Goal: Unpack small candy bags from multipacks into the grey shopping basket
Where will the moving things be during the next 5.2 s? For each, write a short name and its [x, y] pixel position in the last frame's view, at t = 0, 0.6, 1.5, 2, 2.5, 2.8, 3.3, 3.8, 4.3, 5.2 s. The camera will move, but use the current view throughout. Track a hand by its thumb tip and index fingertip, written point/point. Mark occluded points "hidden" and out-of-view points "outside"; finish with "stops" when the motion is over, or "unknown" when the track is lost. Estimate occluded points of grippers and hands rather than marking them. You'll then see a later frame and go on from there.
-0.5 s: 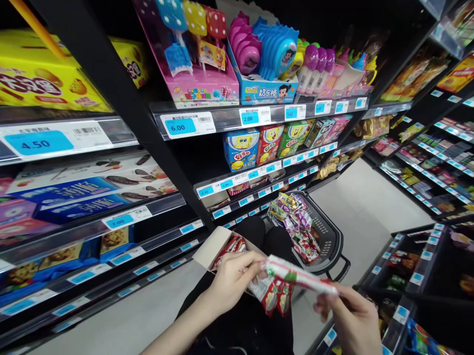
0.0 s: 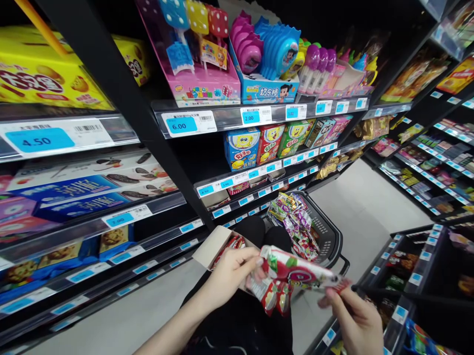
red and white candy bag: [300, 272] [298, 276] [306, 278] [323, 276] [312, 258] [305, 247] stops
red and white candy bag: [274, 295] [274, 295] [279, 287] [280, 285] [279, 283] [277, 275] [289, 281] [294, 277] [291, 284] [297, 299]
left hand: [265, 256]/[261, 274] [270, 260]/[266, 267] [276, 275]/[270, 269] [265, 301]/[268, 273] [268, 296]/[274, 276] [272, 303]/[278, 273] [278, 289]/[276, 248] [276, 283]/[276, 261] [276, 278]/[277, 273] [271, 282]/[276, 276]
right hand: [327, 291]/[322, 299] [320, 287]/[322, 279] [323, 302]/[327, 284] [332, 284]/[332, 282] unknown

